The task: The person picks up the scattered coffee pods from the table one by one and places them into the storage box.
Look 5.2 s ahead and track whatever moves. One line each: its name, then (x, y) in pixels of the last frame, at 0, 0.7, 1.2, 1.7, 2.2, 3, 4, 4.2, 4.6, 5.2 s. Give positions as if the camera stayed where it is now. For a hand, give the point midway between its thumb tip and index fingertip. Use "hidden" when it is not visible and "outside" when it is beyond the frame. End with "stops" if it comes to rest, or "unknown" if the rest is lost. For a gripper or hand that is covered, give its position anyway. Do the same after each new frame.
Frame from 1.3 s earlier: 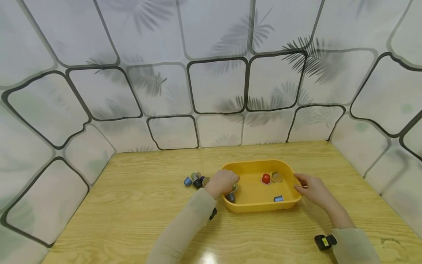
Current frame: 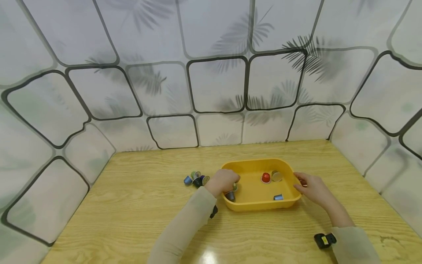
left hand: (234, 185) (235, 185) (239, 183) (238, 177) (225, 176) (216, 180) (218, 184) (219, 185) (220, 187) (222, 191)

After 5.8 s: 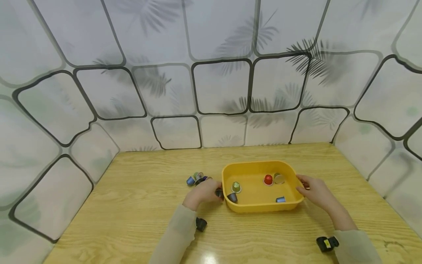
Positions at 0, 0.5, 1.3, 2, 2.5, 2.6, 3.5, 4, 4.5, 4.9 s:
dark gray coffee pod: (219, 193) (219, 193) (213, 188) (213, 182) (218, 181) (219, 180) (233, 181) (242, 185) (248, 189) (249, 190)
left hand: (224, 197) (223, 196) (217, 189) (217, 184) (221, 183) (222, 182) (236, 183) (245, 187) (251, 191) (252, 192)

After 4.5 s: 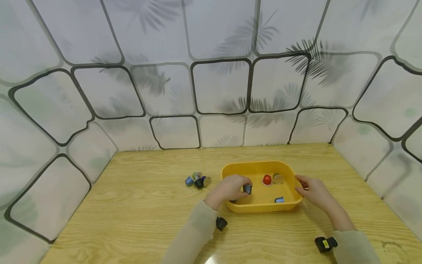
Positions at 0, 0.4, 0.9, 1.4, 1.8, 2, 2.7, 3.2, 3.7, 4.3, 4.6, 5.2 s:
left hand: (250, 191) (251, 193) (250, 194) (250, 195) (250, 196) (250, 197) (249, 198) stops

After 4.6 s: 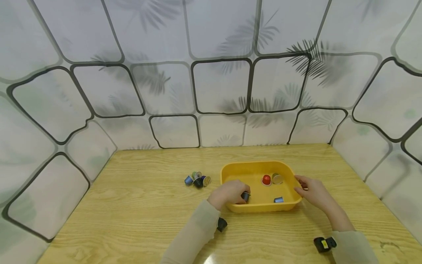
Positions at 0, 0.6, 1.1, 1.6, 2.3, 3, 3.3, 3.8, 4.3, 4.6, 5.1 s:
left hand: (247, 200) (246, 200) (247, 200) (247, 200) (248, 199) (251, 194) (251, 192) (251, 191) (248, 186) (242, 183) (229, 181)

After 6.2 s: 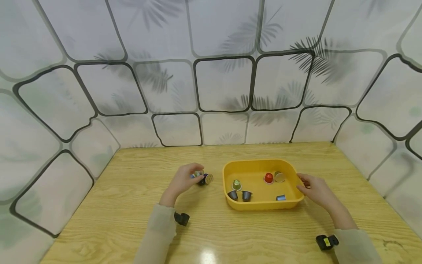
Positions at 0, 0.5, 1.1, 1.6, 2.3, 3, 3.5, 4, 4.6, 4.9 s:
blue coffee pod: (193, 177) (193, 177) (193, 177) (193, 177) (191, 178) (189, 181) (188, 183) stops
left hand: (204, 172) (198, 169) (193, 168) (192, 171) (195, 175) (195, 180) (194, 181) (191, 181) (189, 184) (189, 185)

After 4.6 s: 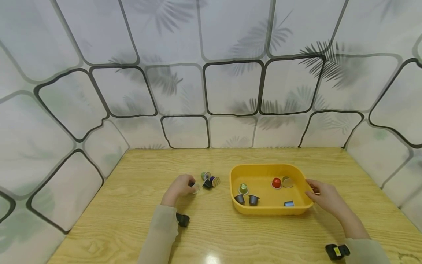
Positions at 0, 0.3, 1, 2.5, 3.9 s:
blue coffee pod: (194, 186) (194, 186) (197, 182) (217, 171) (253, 175)
left hand: (196, 186) (196, 187) (200, 181) (219, 170) (256, 175)

